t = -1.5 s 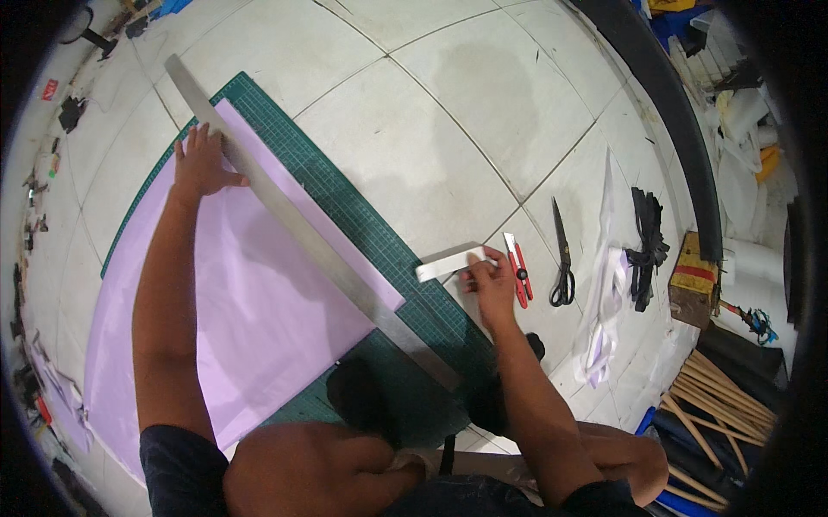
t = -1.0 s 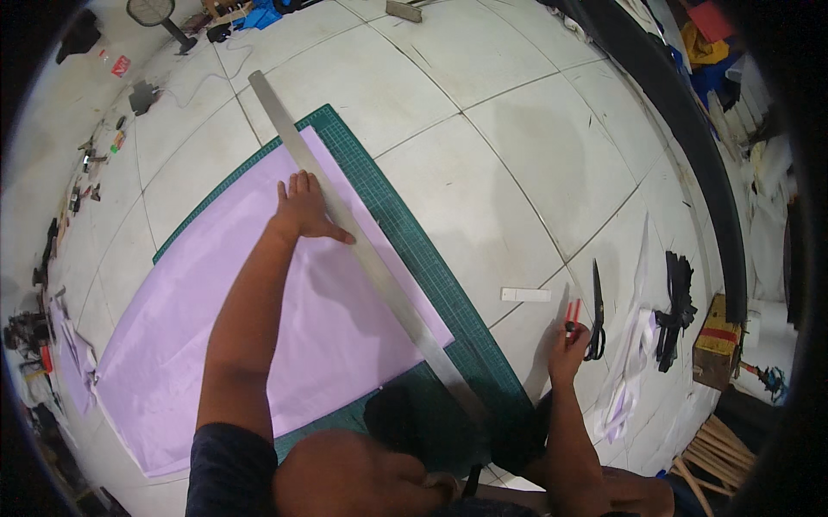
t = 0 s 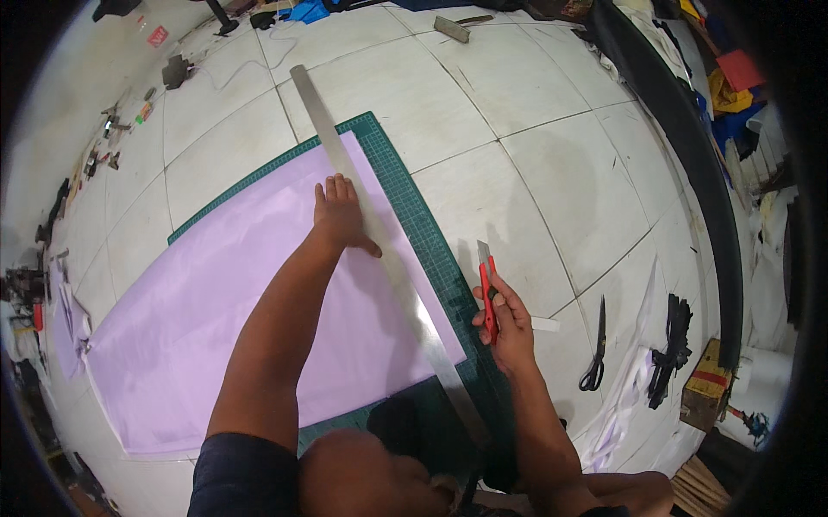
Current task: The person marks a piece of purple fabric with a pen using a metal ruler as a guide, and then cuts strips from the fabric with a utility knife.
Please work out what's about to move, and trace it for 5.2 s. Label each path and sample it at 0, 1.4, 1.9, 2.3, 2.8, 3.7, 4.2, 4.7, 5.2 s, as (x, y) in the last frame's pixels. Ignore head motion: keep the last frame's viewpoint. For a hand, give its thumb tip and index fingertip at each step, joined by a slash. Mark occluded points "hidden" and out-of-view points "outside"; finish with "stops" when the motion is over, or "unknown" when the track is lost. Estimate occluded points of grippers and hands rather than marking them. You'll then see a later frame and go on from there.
long metal ruler: (391, 262) (389, 260) (388, 261) (388, 262) (387, 261) (382, 245) (383, 260) (388, 266) (388, 265)
red utility knife: (488, 292) (464, 259) (463, 258) (458, 281) (435, 260) (347, 157) (382, 224) (451, 360) (477, 401)
right hand: (496, 294)/(496, 277) (460, 265)/(470, 247) (461, 270)/(462, 255) (456, 287)/(462, 278) (423, 270)/(440, 260) (349, 173)/(360, 168) (394, 248)/(399, 237) (455, 381)/(465, 375) (479, 420)/(489, 415)

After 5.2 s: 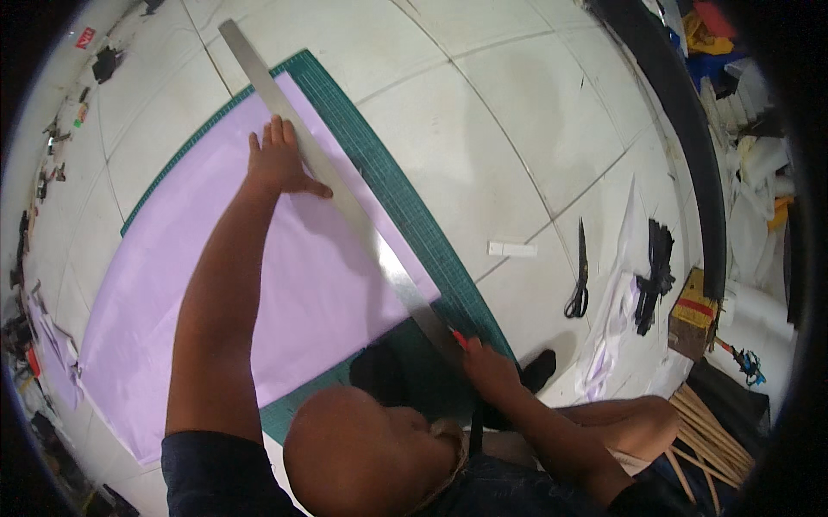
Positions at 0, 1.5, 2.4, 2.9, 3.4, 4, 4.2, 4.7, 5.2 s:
long metal ruler: (345, 204) (331, 200) (320, 180) (315, 175) (313, 173) (331, 198) (331, 197) (317, 169) (316, 171)
red utility knife: (459, 340) (351, 79) (280, 90) (269, 82) (338, 182) (457, 352) (458, 350) (304, 103) (272, 86)
left hand: (320, 199)/(283, 118) (273, 130)/(257, 84) (268, 117)/(251, 73) (264, 114)/(270, 64) (265, 118)/(275, 71) (260, 112)/(274, 67) (260, 117)/(272, 70) (268, 117)/(258, 53) (267, 115)/(265, 54)
right hand: (464, 360)/(474, 353) (347, 99)/(368, 101) (290, 111)/(302, 105) (277, 100)/(287, 94) (347, 205)/(360, 198) (464, 366)/(473, 364) (467, 370)/(478, 368) (313, 127)/(325, 123) (281, 104)/(291, 98)

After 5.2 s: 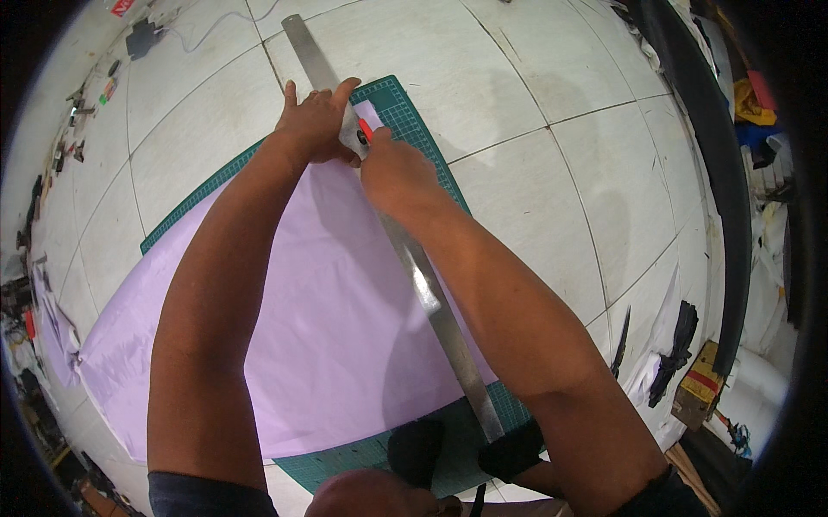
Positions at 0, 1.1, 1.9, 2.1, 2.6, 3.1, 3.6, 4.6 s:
long metal ruler: (400, 238) (409, 270) (398, 242) (402, 242) (400, 240) (403, 240) (411, 264) (400, 239)
red utility knife: (365, 131) (501, 419) (385, 151) (370, 130) (367, 136) (401, 192) (498, 416) (367, 133)
left hand: (349, 160)/(354, 84) (331, 149)/(354, 99) (347, 167)/(345, 85) (351, 165)/(350, 82) (346, 164)/(360, 98) (350, 163)/(368, 104) (341, 157)/(362, 101) (349, 162)/(344, 76)
right hand: (374, 157)/(384, 150) (503, 432)/(512, 427) (395, 183)/(402, 178) (381, 162)/(390, 157) (379, 163)/(387, 155) (418, 223)/(421, 210) (504, 430)/(511, 425) (371, 167)/(383, 158)

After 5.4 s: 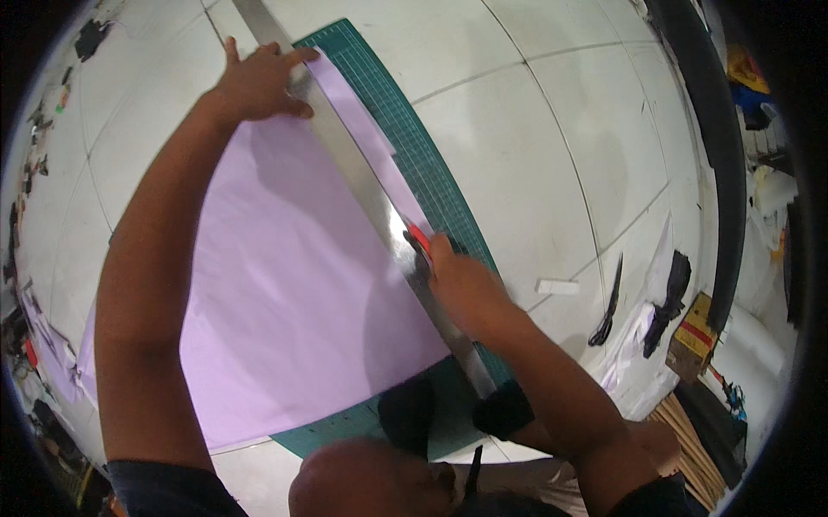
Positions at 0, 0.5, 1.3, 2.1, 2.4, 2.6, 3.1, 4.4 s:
red utility knife: (419, 239) (510, 389) (317, 84) (355, 131) (440, 272) (486, 362) (515, 355) (480, 347)
left hand: (295, 111)/(309, 52) (297, 115)/(311, 50) (306, 116)/(279, 32) (303, 114)/(316, 54) (298, 112)/(314, 54) (296, 114)/(311, 55) (309, 70)/(298, 51) (290, 39)/(273, 20)
right hand: (432, 273)/(440, 255) (517, 408)/(527, 401) (327, 116)/(340, 105) (376, 162)/(379, 148) (452, 300)/(459, 288) (491, 379)/(500, 372) (507, 377)/(519, 371) (454, 366)/(480, 352)

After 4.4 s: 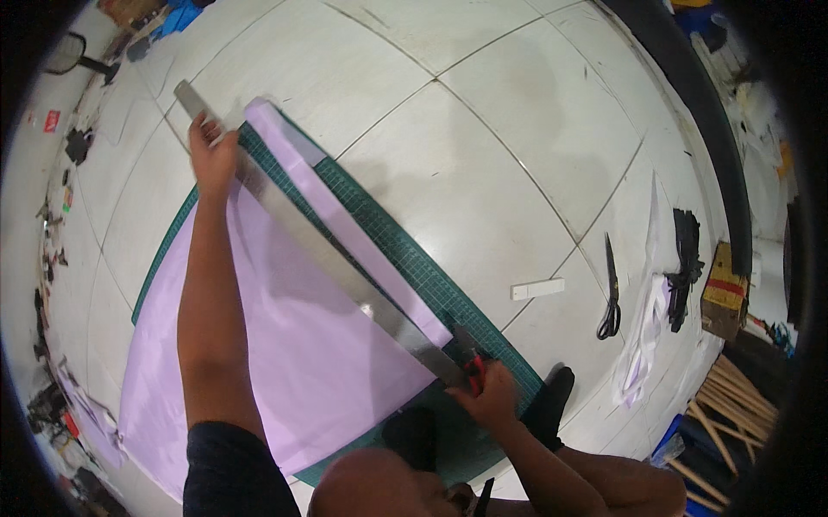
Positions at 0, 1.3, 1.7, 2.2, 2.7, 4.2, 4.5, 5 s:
long metal ruler: (314, 247) (312, 280) (335, 284) (335, 283) (321, 264) (286, 233) (286, 231) (294, 236)
red utility knife: (475, 367) (452, 385) (535, 304) (540, 288) (539, 271) (309, 109) stops
small white measuring strip: (537, 288) (537, 288) (537, 288) (522, 291) (520, 283) (262, 146) stops
left hand: (231, 130)/(215, 116) (239, 198)/(224, 181) (261, 211)/(225, 177) (271, 240)/(228, 177) (268, 214)/(230, 179) (255, 212)/(237, 188) (256, 212)/(238, 189) unknown
right hand: (452, 390)/(476, 372) (441, 397)/(460, 380) (520, 313)/(532, 300) (528, 301)/(539, 276) (525, 256)/(529, 253) (284, 123)/(300, 121) stops

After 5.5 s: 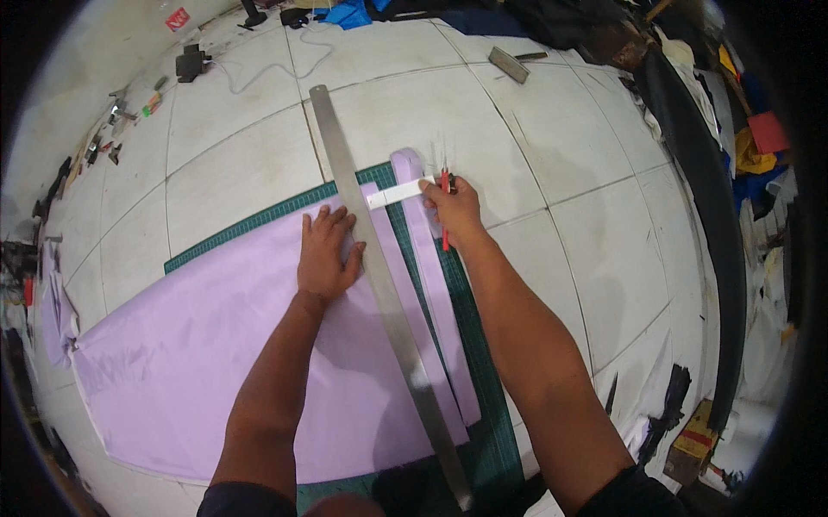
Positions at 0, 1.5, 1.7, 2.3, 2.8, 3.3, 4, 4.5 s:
long metal ruler: (386, 295) (392, 347) (391, 346) (396, 339) (390, 336) (386, 307) (383, 308) (379, 310)
red utility knife: (446, 187) (512, 418) (511, 418) (552, 402) (555, 398) (512, 330) (367, 211) (373, 235)
small white measuring strip: (400, 193) (472, 424) (471, 423) (515, 401) (521, 396) (542, 394) stops
left hand: (355, 247)/(349, 220) (355, 280)/(335, 198) (355, 280)/(335, 198) (362, 277)/(340, 202) (345, 232)/(340, 206) (348, 230)/(346, 186) (346, 230)/(348, 165) (345, 230)/(364, 185)
right hand: (420, 186)/(431, 190) (493, 418)/(502, 411) (493, 417)/(502, 410) (542, 392)/(542, 392) (551, 384)/(546, 389) (502, 341)/(514, 325) (374, 239)/(380, 230) (381, 262)/(388, 253)

